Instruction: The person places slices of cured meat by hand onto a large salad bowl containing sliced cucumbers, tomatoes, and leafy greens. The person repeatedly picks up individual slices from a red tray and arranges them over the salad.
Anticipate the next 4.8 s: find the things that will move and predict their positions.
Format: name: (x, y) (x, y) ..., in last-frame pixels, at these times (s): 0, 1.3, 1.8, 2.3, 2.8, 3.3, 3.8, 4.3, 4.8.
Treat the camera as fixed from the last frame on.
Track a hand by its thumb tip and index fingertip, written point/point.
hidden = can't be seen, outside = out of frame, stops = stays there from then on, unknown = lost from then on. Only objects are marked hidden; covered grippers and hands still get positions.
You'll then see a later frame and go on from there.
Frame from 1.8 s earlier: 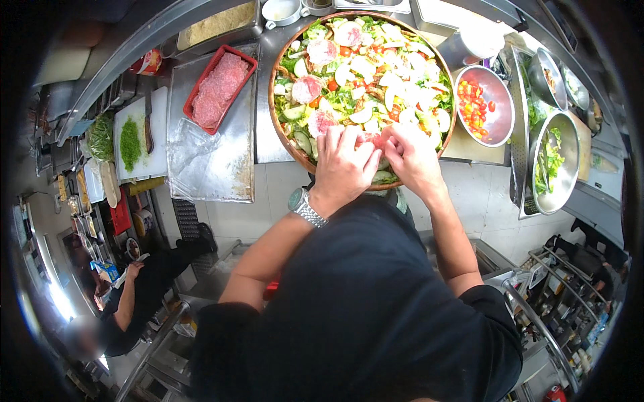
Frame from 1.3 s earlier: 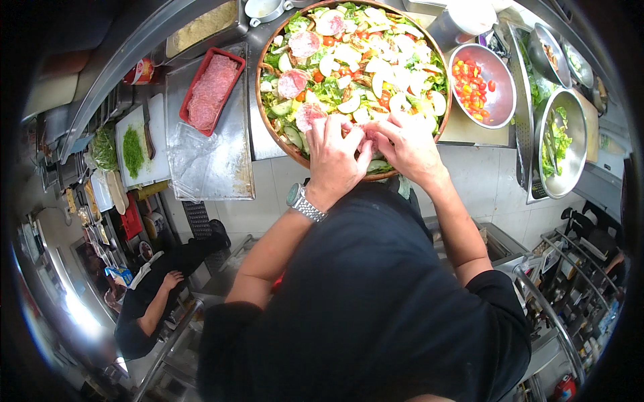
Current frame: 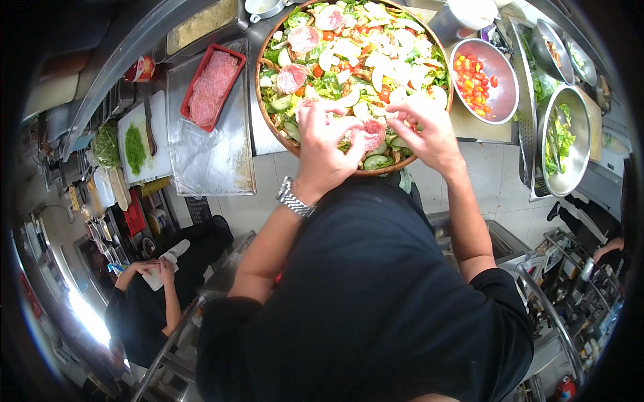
round salami slice: hidden (192, 123) (235, 120) (387, 129) (429, 150) (418, 156) (366, 196) (300, 186) (311, 101)
round salami slice: hidden hidden hidden hidden hidden hidden hidden (290, 176) (234, 135)
left hand: (353, 133)/(354, 123) (184, 128)/(188, 121) (240, 140)/(231, 119) (378, 147)/(361, 120) (429, 169)/(413, 141) (418, 165)/(406, 154) (356, 190)/(348, 177) (286, 197)/(276, 185) (218, 143)/(217, 137)
right hand: (391, 122)/(389, 110) (188, 114)/(191, 108) (242, 148)/(234, 132) (392, 161)/(391, 139) (445, 172)/(444, 157) (422, 170)/(423, 159) (369, 194)/(377, 186) (309, 176)/(307, 172) (324, 78)/(318, 65)

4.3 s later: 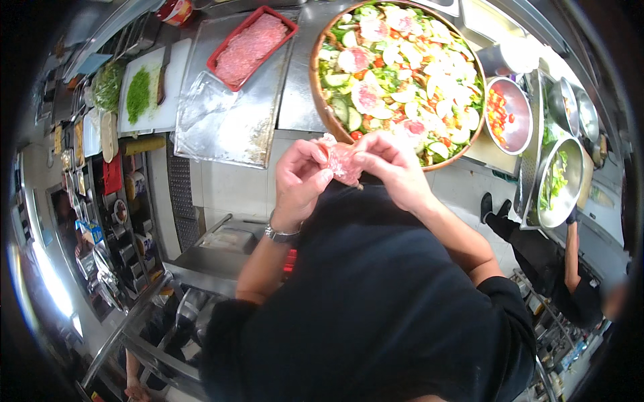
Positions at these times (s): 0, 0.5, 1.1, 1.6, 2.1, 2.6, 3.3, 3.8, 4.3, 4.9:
round salami slice: (345, 164) (377, 86) (401, 101) (411, 103) (428, 109) (452, 107) (444, 116) (449, 114) (445, 114) (428, 106)
round salami slice: (330, 153) (259, 102) stops
left hand: (327, 172)/(319, 157) (242, 105)/(242, 98) (390, 105)/(393, 86) (393, 98)/(392, 86) (444, 98)/(429, 76) (470, 115)/(464, 85) (457, 110)/(454, 103) (471, 124)/(463, 107) (468, 111)/(463, 97) (441, 96)/(435, 87)
right hand: (356, 155)/(355, 152) (396, 69)/(391, 56) (422, 104)/(416, 78) (447, 107)/(441, 94) (454, 121)/(459, 112) (472, 107)/(472, 101) (472, 137)/(473, 129) (472, 119)/(473, 114) (464, 110)/(463, 102) (445, 101)/(448, 97)

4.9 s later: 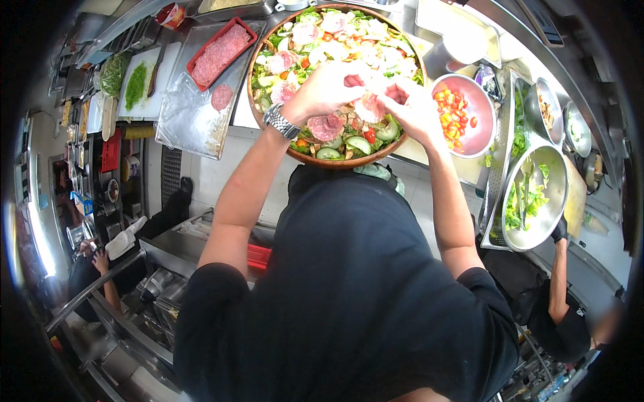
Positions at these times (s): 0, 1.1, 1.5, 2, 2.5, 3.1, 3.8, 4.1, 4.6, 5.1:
large wooden salad bowl: (337, 84) (337, 84) (337, 84) (337, 84) (337, 84) (337, 86) (332, 88) (341, 88) (338, 86) (324, 74)
round salami slice: (370, 107) (368, 106) (369, 107) (365, 107) (358, 106) (286, 113) stops
left hand: (366, 91)/(364, 84) (367, 117)/(367, 105) (369, 119)/(367, 106) (310, 78)/(307, 68) (248, 89)/(240, 86) (289, 141)/(279, 133) (254, 90)/(256, 80) (261, 64)/(257, 64) (259, 74)/(256, 69) (257, 44)/(260, 34)
right hand: (379, 98)/(386, 95) (373, 109)/(378, 103) (377, 106)/(381, 102) (379, 107)/(381, 95) (383, 106)/(387, 101) (414, 61)/(418, 52) (398, 129)/(413, 127) (412, 129)/(425, 139) (402, 133)/(417, 141) (411, 99)/(419, 103)

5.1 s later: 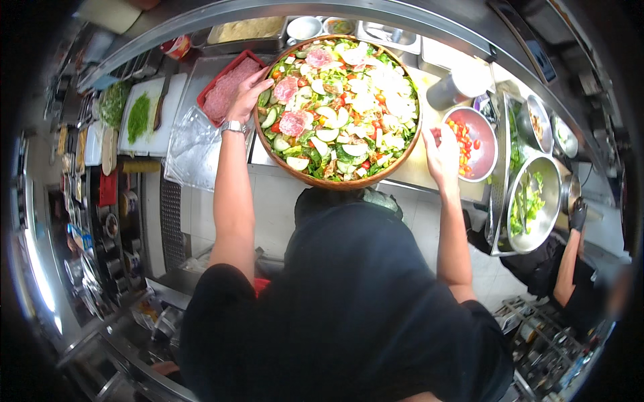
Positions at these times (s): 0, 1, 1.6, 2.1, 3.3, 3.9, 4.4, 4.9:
large wooden salad bowl: (338, 111) (361, 123) stops
round salami slice: (295, 123) (295, 123) (314, 114) (322, 113) (307, 114) stops
round salami slice: (236, 134) (236, 134) (236, 134) (236, 134) (236, 134) (243, 132) (243, 133) (296, 118)
left hand: (272, 80)/(272, 69) (299, 95)/(291, 94) (308, 113)/(296, 102) (323, 119)/(313, 109) (319, 132)/(304, 119) (248, 139)/(243, 134) (230, 136)/(232, 131) (275, 115)/(280, 104)
right hand: (423, 132)/(429, 135) (365, 131)/(360, 119) (333, 126)/(329, 121) (417, 147)/(415, 142) (422, 148)/(421, 143) (335, 144)/(329, 140) (263, 126)/(257, 106) (317, 112)/(308, 106)

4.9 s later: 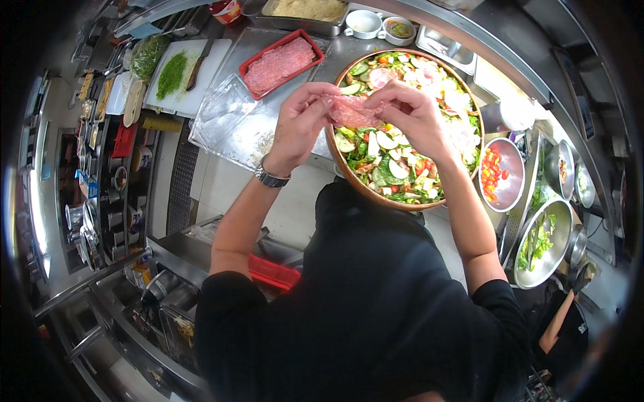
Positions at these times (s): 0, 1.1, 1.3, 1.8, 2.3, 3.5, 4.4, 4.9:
round salami slice: (353, 111) (441, 135) (434, 130) (435, 133) (393, 159) (381, 152) stops
left hand: (332, 102)/(338, 91) (422, 123)/(412, 94) (425, 123)/(414, 97) (432, 135)/(430, 96) (379, 151)/(385, 125) (375, 157)/(373, 152) stops
right hand: (376, 109)/(367, 101) (454, 152)/(446, 142) (443, 147)/(443, 136) (437, 127)/(438, 119) (400, 152)/(401, 148) (388, 149)/(394, 148) (387, 148)/(395, 149) (389, 151)/(396, 153)

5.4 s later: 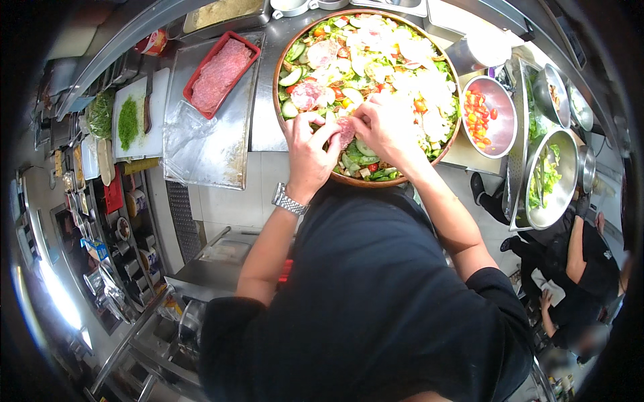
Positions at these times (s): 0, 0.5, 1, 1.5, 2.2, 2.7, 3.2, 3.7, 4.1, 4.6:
round salami slice: hidden hidden hidden hidden hidden hidden (214, 89) (214, 89) (215, 86) (200, 82)
left hand: (337, 136)/(336, 128) (335, 136)/(331, 124) (316, 131)/(308, 117) (299, 142)/(288, 130) (292, 149)/(277, 139) (271, 156)/(257, 151) (205, 87)/(205, 77) (203, 87)/(202, 83) (207, 89)/(204, 83) (190, 84)/(193, 76)
right hand: (353, 120)/(360, 117) (427, 113)/(428, 101) (421, 55)/(417, 43) (423, 68)/(421, 51) (389, 37)/(380, 21) (326, 85)/(333, 65) (351, 109)/(356, 93) (331, 116)/(336, 102) (238, 89)/(235, 77) (208, 79)/(202, 66)

